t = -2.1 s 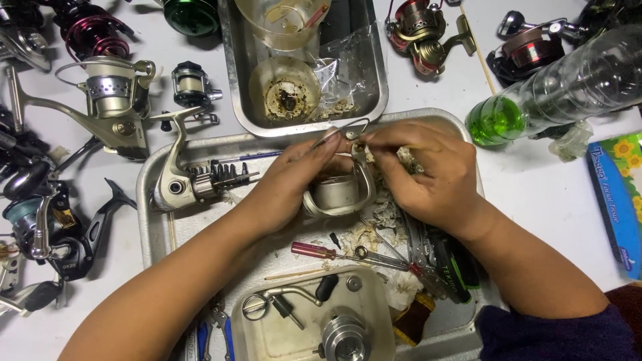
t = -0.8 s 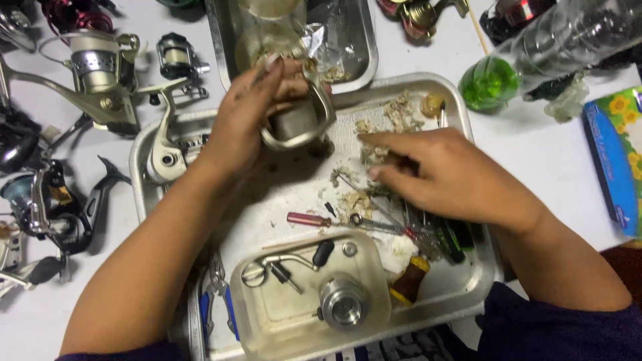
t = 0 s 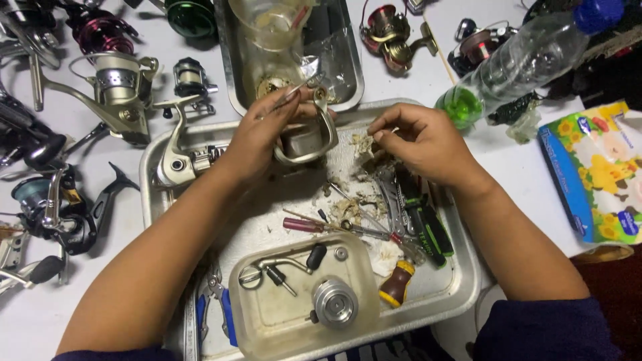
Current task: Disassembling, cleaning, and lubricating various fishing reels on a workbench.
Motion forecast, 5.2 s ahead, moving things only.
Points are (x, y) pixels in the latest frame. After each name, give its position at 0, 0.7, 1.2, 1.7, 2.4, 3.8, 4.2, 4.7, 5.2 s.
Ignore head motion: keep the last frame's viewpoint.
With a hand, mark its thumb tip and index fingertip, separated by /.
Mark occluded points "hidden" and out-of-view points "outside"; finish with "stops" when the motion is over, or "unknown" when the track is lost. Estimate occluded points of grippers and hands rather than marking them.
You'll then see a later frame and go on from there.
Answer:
silver reel rotor with bail wire: (305, 135) (307, 139) (313, 145) (321, 152) (333, 157) (335, 148) stops
small dirty tissue wad: (367, 143) (374, 106) (369, 113) (362, 125) hidden hidden hidden hidden hidden
left hand: (295, 97)/(314, 95) (292, 100)/(318, 100) (309, 110)/(325, 115) (321, 123)/(335, 123) (365, 159)/(340, 114) (369, 170)/(332, 97) (369, 174)/(333, 96) (363, 167)/(322, 87) (367, 170)/(328, 90)
right hand: (378, 137)/(369, 129) (380, 96)/(371, 86) (367, 102)/(360, 80) (349, 117)/(343, 110) (346, 116)/(349, 116) (343, 105)/(339, 105) (342, 101)/(340, 104) (330, 99)/(329, 98) (338, 92)/(336, 93)

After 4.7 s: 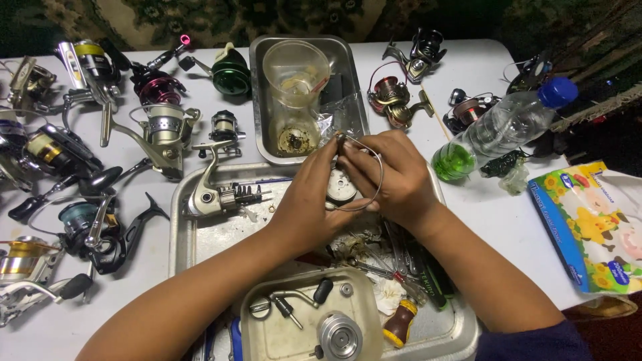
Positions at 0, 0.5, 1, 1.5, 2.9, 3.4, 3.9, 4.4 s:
silver reel rotor with bail wire: (342, 185) (344, 187) (347, 188) (346, 189) (341, 195) (350, 199) (341, 201) (334, 193)
left hand: (370, 207)/(337, 141) (373, 210)/(342, 144) (377, 222)/(345, 144) (375, 226)/(344, 145) (311, 173)/(341, 149) (343, 184)/(355, 151) (339, 179)/(341, 148) (331, 159)/(341, 130)
right hand: (344, 151)/(344, 150) (351, 146)/(349, 146) (353, 144)/(355, 146) (353, 149)/(356, 147) (387, 139)/(390, 128) (373, 158)/(366, 147) (369, 169)/(349, 164) (369, 168)/(363, 165)

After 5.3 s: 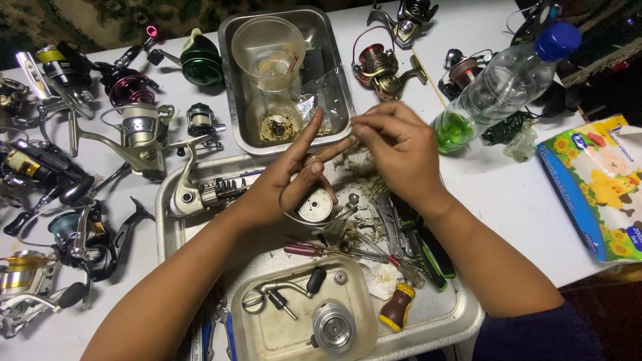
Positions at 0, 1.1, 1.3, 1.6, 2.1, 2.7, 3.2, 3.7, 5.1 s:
silver reel rotor with bail wire: (315, 204) (318, 211) (313, 215) (314, 228) (301, 231) (307, 222) (300, 191) (301, 180) (311, 182)
small dirty tissue wad: (355, 138) (355, 142) (355, 143) (346, 149) (360, 133) (346, 159) (352, 141) hidden hidden
left hand: (321, 168)/(319, 109) (325, 188)/(306, 116) (330, 187)/(321, 116) (331, 198)/(356, 148) (326, 196)/(354, 146) (318, 192)/(352, 159) (299, 158)/(318, 118) (280, 140)/(301, 109) (301, 153)/(319, 126)
right hand: (358, 128)/(354, 121) (350, 168)/(329, 164) (369, 142)/(351, 135) (353, 139)/(345, 139) (366, 135)/(356, 130) (346, 164)/(348, 151) (356, 146)/(359, 136) (341, 173)/(331, 155) (338, 156)/(334, 147)

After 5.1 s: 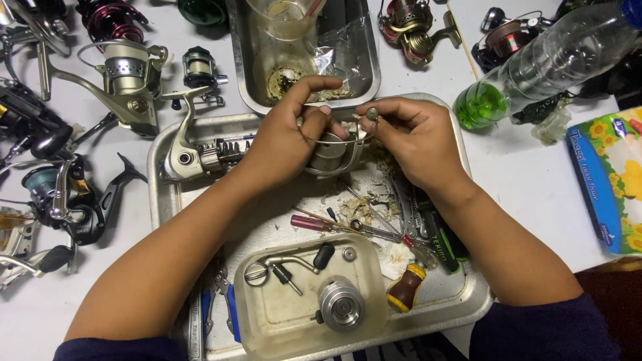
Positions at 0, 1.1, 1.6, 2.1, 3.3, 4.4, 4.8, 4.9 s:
silver reel rotor with bail wire: (330, 149) (337, 154) (352, 176) (351, 172) (351, 186) (362, 166) (341, 95) (328, 100)
left hand: (322, 115)/(345, 83) (333, 137)/(351, 89) (357, 156)/(369, 109) (342, 128)/(360, 110) (351, 134)/(369, 125) (338, 113)/(331, 131) (364, 172)/(339, 69) (350, 167)/(302, 56)
right hand: (363, 121)/(359, 110) (367, 126)/(355, 135) (367, 125)/(349, 135) (367, 140)/(357, 143) (372, 152)/(359, 152) (392, 123)/(373, 119) (390, 102)/(381, 110) (375, 107)/(376, 119)

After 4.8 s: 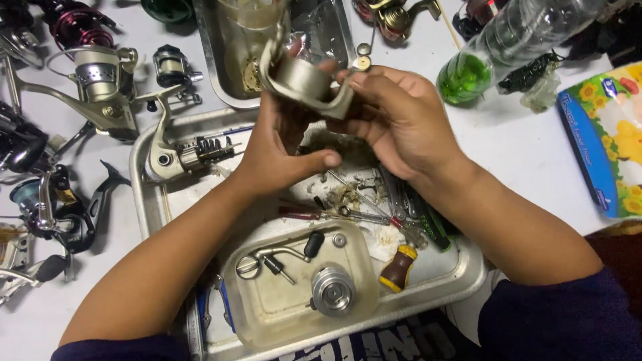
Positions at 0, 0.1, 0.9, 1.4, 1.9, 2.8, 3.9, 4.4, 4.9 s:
silver reel rotor with bail wire: (304, 78) (290, 84) (200, 114) (242, 149) (246, 146) (242, 151) (276, 166) (277, 173) (275, 178)
left hand: (334, 155)/(301, 52) (313, 150)/(263, 42) (231, 126)/(202, 103) (266, 172)/(229, 110) (270, 171)/(233, 109) (270, 175)/(235, 111) (269, 163)/(281, 148) (263, 154)/(281, 164) (256, 149)/(278, 170)
right hand: (356, 81)/(349, 90) (340, 88)/(344, 100) (354, 161)/(351, 149) (329, 162)/(324, 158) (362, 133)/(348, 109) (312, 170)/(304, 163) (323, 138)/(312, 142) (318, 132)/(302, 142) (318, 137)/(304, 147)

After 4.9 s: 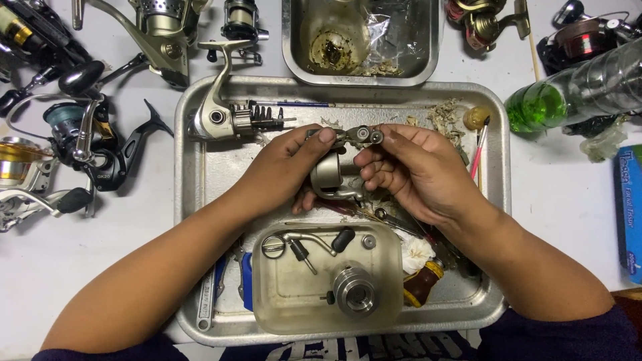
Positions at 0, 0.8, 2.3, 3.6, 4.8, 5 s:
silver reel rotor with bail wire: (331, 166) (328, 136) (314, 130) (305, 114) (331, 136) (332, 136)
thin wooden stick: hidden hidden hidden (343, 165) (425, 124) (427, 118)
left hand: (326, 133)/(336, 158) (348, 181)/(338, 119) (349, 175)/(357, 159) (292, 114)/(304, 85) (311, 127)/(333, 106) (312, 129)/(333, 107)
right hand: (386, 134)/(366, 141) (394, 163)/(373, 154) (398, 158)/(382, 138) (355, 184)/(359, 189) (387, 123)/(408, 118) (392, 117)/(410, 114)

